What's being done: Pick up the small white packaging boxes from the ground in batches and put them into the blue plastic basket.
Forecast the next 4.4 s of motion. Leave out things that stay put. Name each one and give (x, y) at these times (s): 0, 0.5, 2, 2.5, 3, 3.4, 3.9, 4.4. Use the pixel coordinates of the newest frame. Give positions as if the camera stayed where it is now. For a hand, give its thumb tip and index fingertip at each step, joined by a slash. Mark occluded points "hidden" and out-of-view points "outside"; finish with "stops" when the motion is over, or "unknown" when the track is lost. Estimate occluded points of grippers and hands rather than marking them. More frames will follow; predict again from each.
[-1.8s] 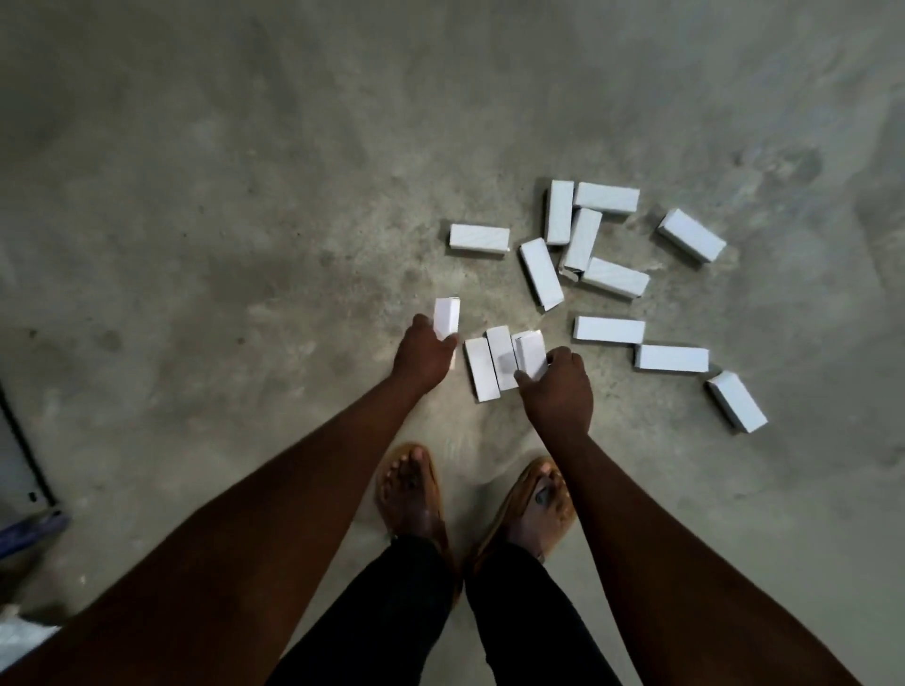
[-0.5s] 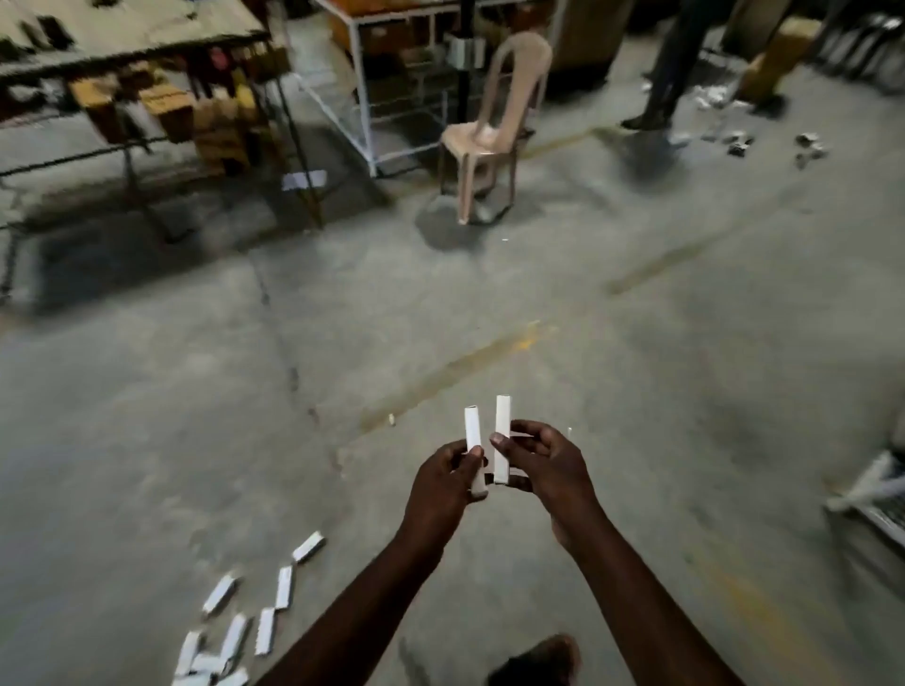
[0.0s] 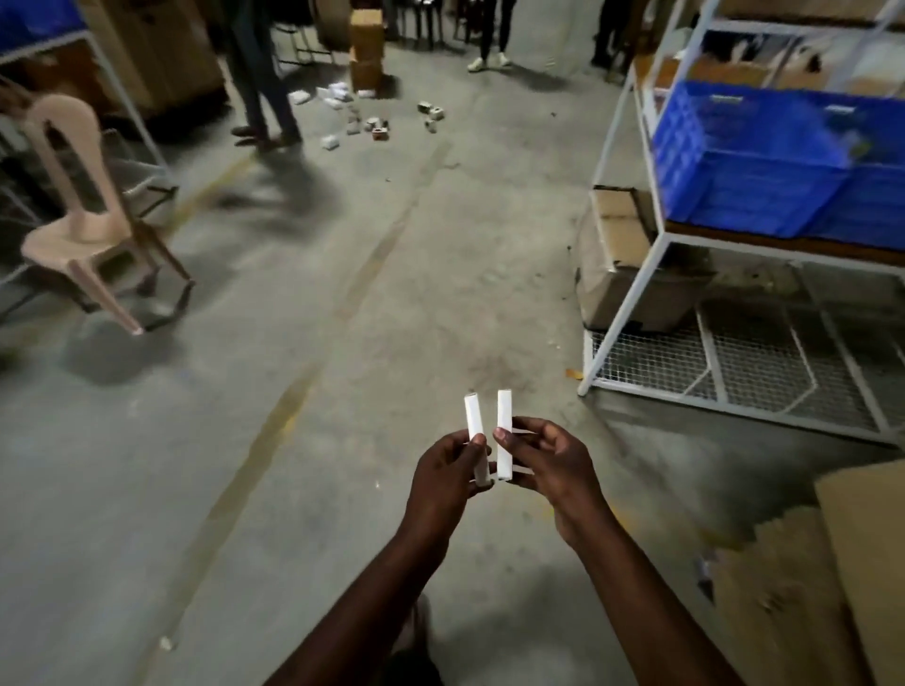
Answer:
small white box: (477, 436) (641, 300) (746, 132) (743, 149) (744, 148) hidden hidden hidden
small white box: (505, 434) (658, 289) (765, 108) (768, 119) (764, 124) (767, 94) hidden hidden
left hand: (478, 440)/(491, 442) (651, 292)/(658, 304) (747, 135)/(742, 148) (748, 153)/(740, 162) (748, 151)/(736, 161) (740, 81)/(742, 95) (598, 147)/(600, 148) (455, 379)/(454, 379)
right hand: (500, 434)/(509, 422) (658, 288)/(667, 292) (761, 127)/(751, 135) (758, 138)/(748, 150) (756, 144)/(744, 153) (741, 97)/(735, 99) (620, 121)/(617, 107) (457, 344)/(446, 348)

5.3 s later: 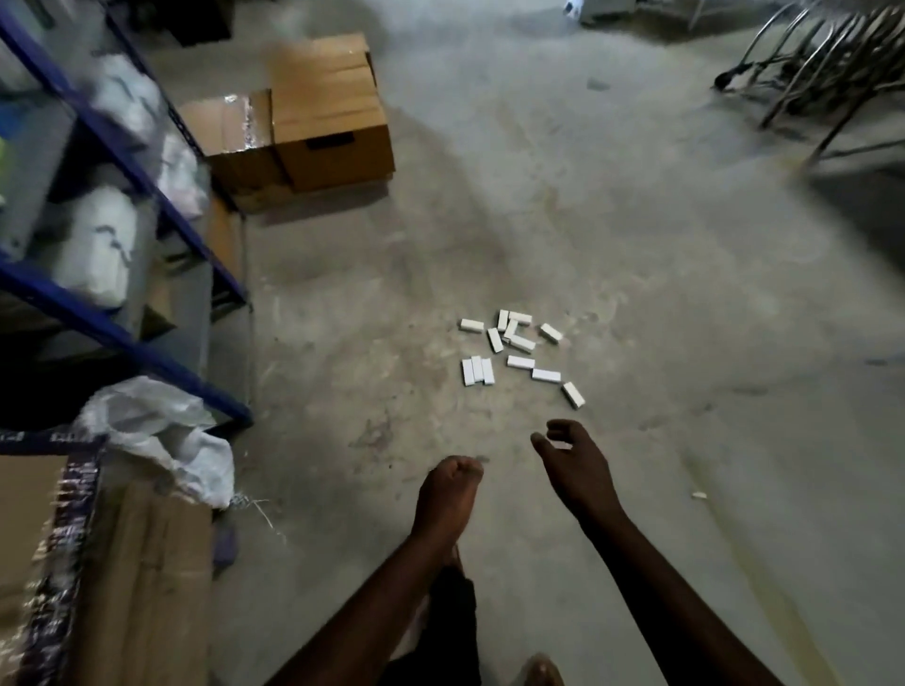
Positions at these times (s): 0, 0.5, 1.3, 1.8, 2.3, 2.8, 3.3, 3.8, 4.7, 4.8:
small white box: (467, 372) (467, 372) (467, 372) (467, 366) (467, 359) (526, 251) (645, 317) outside hidden hidden
small white box: (488, 371) (488, 371) (488, 371) (484, 367) (492, 356) (550, 250) (685, 331) outside hidden hidden
left hand: (479, 456)/(482, 468) (468, 335)/(457, 337) (474, 367)/(463, 352) (479, 374)/(467, 356) (473, 363)/(465, 347) (530, 246)/(526, 243) (655, 306)/(661, 303) outside unknown
right hand: (532, 427)/(545, 418) (494, 319)/(514, 302) (481, 363)/(489, 352) (480, 375)/(483, 356) (485, 359)/(497, 345) (544, 249)/(554, 245) (670, 324)/(700, 325) outside unknown

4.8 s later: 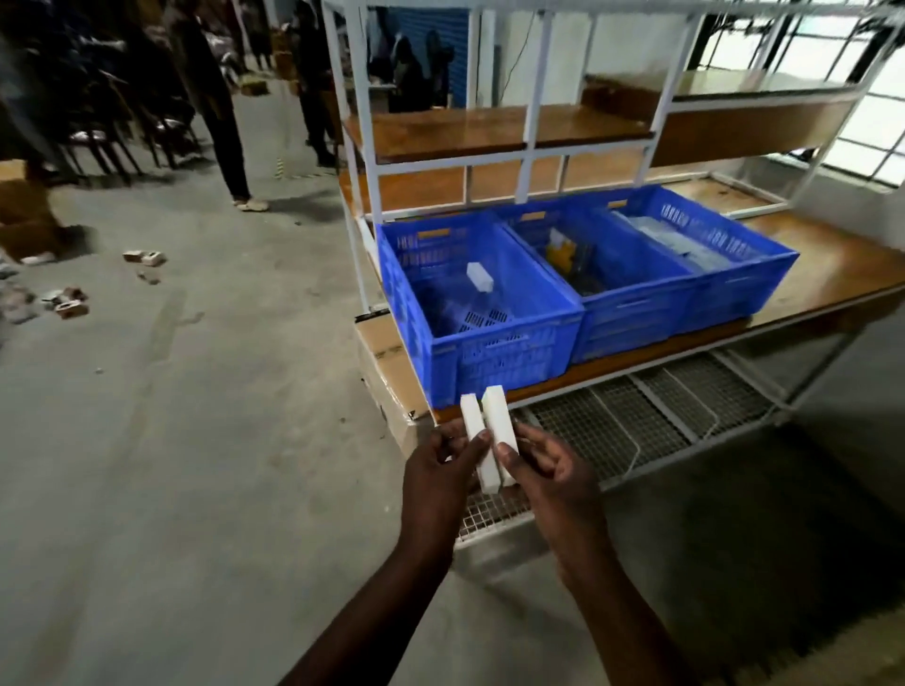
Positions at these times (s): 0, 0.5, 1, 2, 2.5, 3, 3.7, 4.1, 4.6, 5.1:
small white box: (479, 443) (489, 269) (467, 263) (457, 283) stops
small white box: (501, 434) (501, 269) (479, 263) (468, 275) stops
left hand: (484, 432)/(477, 423) (500, 271)/(495, 273) (466, 254)/(463, 272) (446, 233)/(450, 243) (283, 358)/(291, 345) outside unknown
right hand: (502, 444)/(511, 421) (501, 277)/(495, 271) (480, 265)/(478, 271) (453, 239)/(452, 241) (300, 320)/(293, 309) outside unknown

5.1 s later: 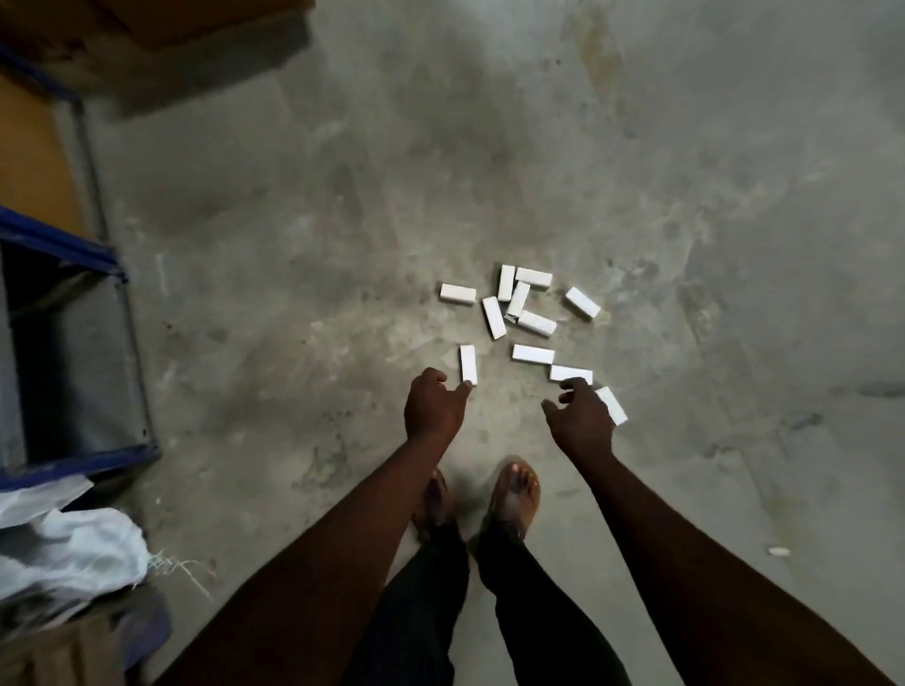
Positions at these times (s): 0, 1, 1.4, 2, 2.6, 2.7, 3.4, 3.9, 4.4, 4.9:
small white box: (468, 364) (468, 356) (506, 321) hidden hidden hidden hidden hidden hidden hidden
small white box: (533, 355) (522, 346) (551, 328) hidden hidden hidden hidden hidden hidden hidden
left hand: (470, 382)/(448, 383) (477, 367)/(457, 357) (516, 324)/(505, 320) unknown
right hand: (543, 404)/(560, 390) (522, 358)/(526, 343) (547, 324)/(554, 327) unknown

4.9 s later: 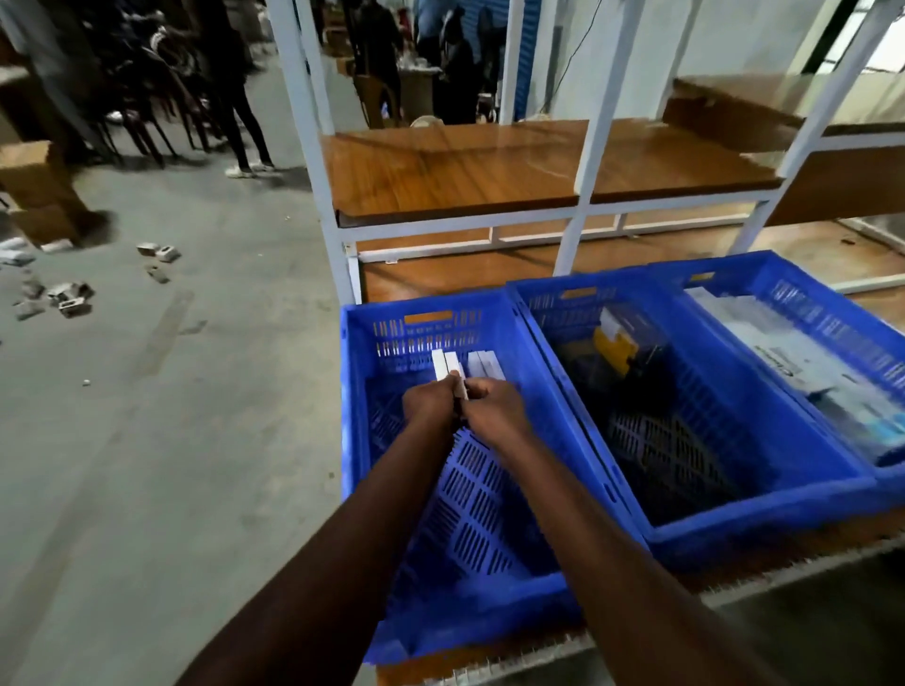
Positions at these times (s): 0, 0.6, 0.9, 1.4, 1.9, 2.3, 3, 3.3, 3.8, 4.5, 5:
small white box: (441, 369) (431, 375) (429, 372) (426, 375) (440, 370) (453, 364) (450, 363) (445, 379) (426, 434) hidden hidden
small white box: (455, 373) (440, 372) (439, 369) (435, 373) (452, 372) (461, 367) (459, 365) (453, 381) (434, 432) hidden hidden
left hand: (457, 375)/(458, 392) (447, 386)/(432, 403) (441, 381)/(433, 392) (446, 386)/(437, 402) (457, 372)/(448, 395) (469, 367)/(449, 392) (464, 365)/(447, 383) (408, 334)/(418, 352) (85, 587)/(131, 548) unknown
right hand: (453, 401)/(449, 401) (450, 404)/(444, 403) (465, 383)/(464, 384) (465, 391)/(474, 399) (469, 394)/(481, 396) (476, 407)/(470, 406) (468, 391)/(467, 401) (442, 332)/(443, 335) (102, 534)/(89, 522) unknown

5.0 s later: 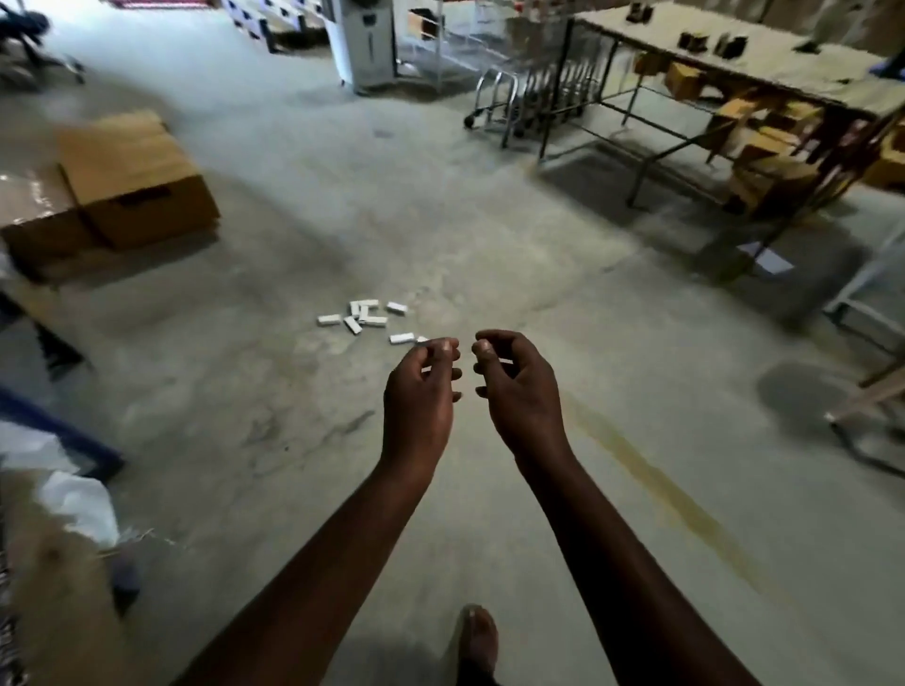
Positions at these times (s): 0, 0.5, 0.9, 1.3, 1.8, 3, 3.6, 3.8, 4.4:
small white box: (330, 320) (330, 320) (330, 320) (330, 320) (330, 320) (330, 320) (332, 325) (328, 313) (355, 194)
small white box: (352, 324) (352, 324) (352, 324) (352, 324) (352, 324) (352, 324) (350, 323) (350, 314) (382, 201)
left hand: (433, 341)/(453, 340) (271, 267)/(288, 266) (230, 215)/(245, 217) (253, 190)/(264, 196) (276, 180)/(284, 183) (325, 310)/(321, 309) (332, 325)/(328, 320) (329, 308)/(324, 313) (355, 184)/(358, 189)
right hand: (477, 339)/(470, 335) (301, 243)/(297, 246) (263, 200)/(258, 204) (291, 181)/(287, 186) (309, 179)/(306, 182) (338, 310)/(346, 308) (348, 326)/(354, 320) (345, 312)/(353, 313) (377, 193)/(383, 197)

